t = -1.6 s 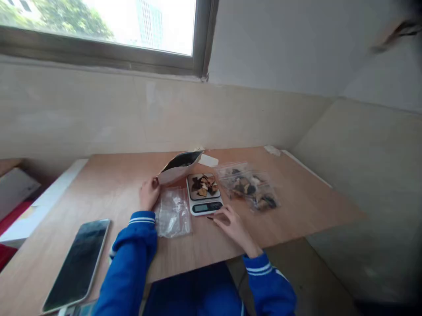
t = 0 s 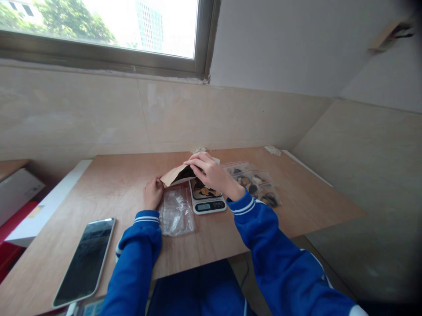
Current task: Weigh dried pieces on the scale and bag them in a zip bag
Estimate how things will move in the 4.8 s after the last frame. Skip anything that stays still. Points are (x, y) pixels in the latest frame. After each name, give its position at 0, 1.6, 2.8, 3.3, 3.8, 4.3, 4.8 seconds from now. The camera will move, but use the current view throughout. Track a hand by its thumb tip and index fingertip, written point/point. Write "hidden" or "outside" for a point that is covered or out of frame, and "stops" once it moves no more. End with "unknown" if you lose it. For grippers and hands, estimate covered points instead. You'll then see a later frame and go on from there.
brown paper pouch: (179, 174) (182, 177) (180, 163) (174, 162) stops
left hand: (162, 185)/(163, 177) (163, 184)/(164, 178) (162, 184)/(159, 180) (158, 184)/(154, 182) (156, 185)/(150, 180) (165, 195)/(161, 190) (188, 213)/(186, 217)

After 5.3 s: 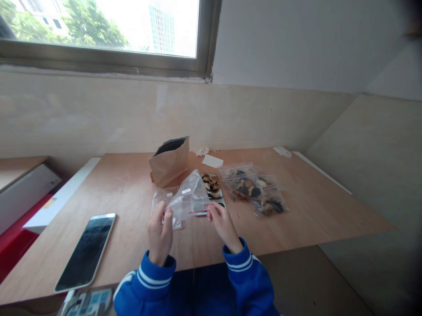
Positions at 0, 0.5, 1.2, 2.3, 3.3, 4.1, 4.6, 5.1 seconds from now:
clear zip bag: (189, 197) (180, 192) (183, 194) (179, 196) (182, 198) stops
handful of dried pieces: (213, 188) (210, 187) (206, 179) (179, 196) hidden hidden hidden hidden
handful of dried pieces: (208, 184) (208, 184) (208, 184) (198, 184) (187, 182) (184, 195) stops
left hand: (173, 208)/(175, 218) (176, 191)/(174, 203) (183, 191)/(181, 204) (166, 194)/(173, 194) (173, 192)/(179, 189) (172, 194)/(176, 187) stops
right hand: (205, 203)/(204, 215) (211, 194)/(209, 183) (212, 183)/(208, 178) (192, 190)/(192, 180) (180, 183)/(183, 185) (181, 181)/(180, 173) (206, 186)/(206, 178) (211, 176)/(212, 178)

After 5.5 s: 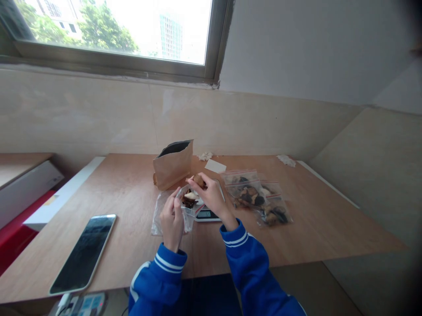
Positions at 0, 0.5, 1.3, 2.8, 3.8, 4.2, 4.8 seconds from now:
clear zip bag: (189, 201) (183, 208) (200, 224) (204, 224) stops
handful of dried pieces: (189, 201) (183, 210) (201, 230) (209, 227) (212, 226) (210, 227) (207, 228)
left hand: (177, 198)/(182, 190) (162, 210)/(171, 196) (183, 212)/(183, 202) (187, 205)/(186, 207) (191, 208)/(190, 208) (193, 210)/(194, 209) (195, 212)/(195, 211)
right hand: (191, 181)/(193, 186) (195, 199)/(187, 204) (214, 221)/(201, 208) (227, 208)/(222, 213) (225, 208)/(222, 209) (220, 210)/(218, 209) (215, 212)/(214, 211)

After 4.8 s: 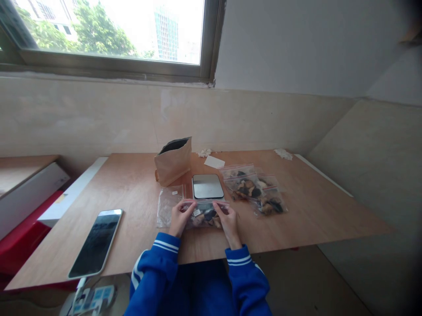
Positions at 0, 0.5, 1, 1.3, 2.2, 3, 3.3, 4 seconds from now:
clear zip bag: (205, 214) (208, 215) (204, 219) (204, 220) (200, 215) (268, 214) (271, 214) (284, 212)
handful of dried pieces: (207, 217) (211, 218) (207, 223) (206, 223) (203, 218) (270, 217) (273, 218) (286, 216)
left hand: (195, 204)/(196, 203) (200, 207)/(200, 207) (201, 211)/(203, 213) (198, 207)/(198, 209) (178, 195)/(189, 202) (163, 191)/(166, 189) (162, 185)/(141, 180) (170, 183)/(164, 177)
right hand: (214, 203)/(213, 203) (219, 204)/(220, 194) (211, 206)/(207, 213) (208, 203)/(207, 210) (212, 199)/(210, 205) (276, 195)/(283, 191) (247, 210)/(250, 199) (241, 202)/(237, 192)

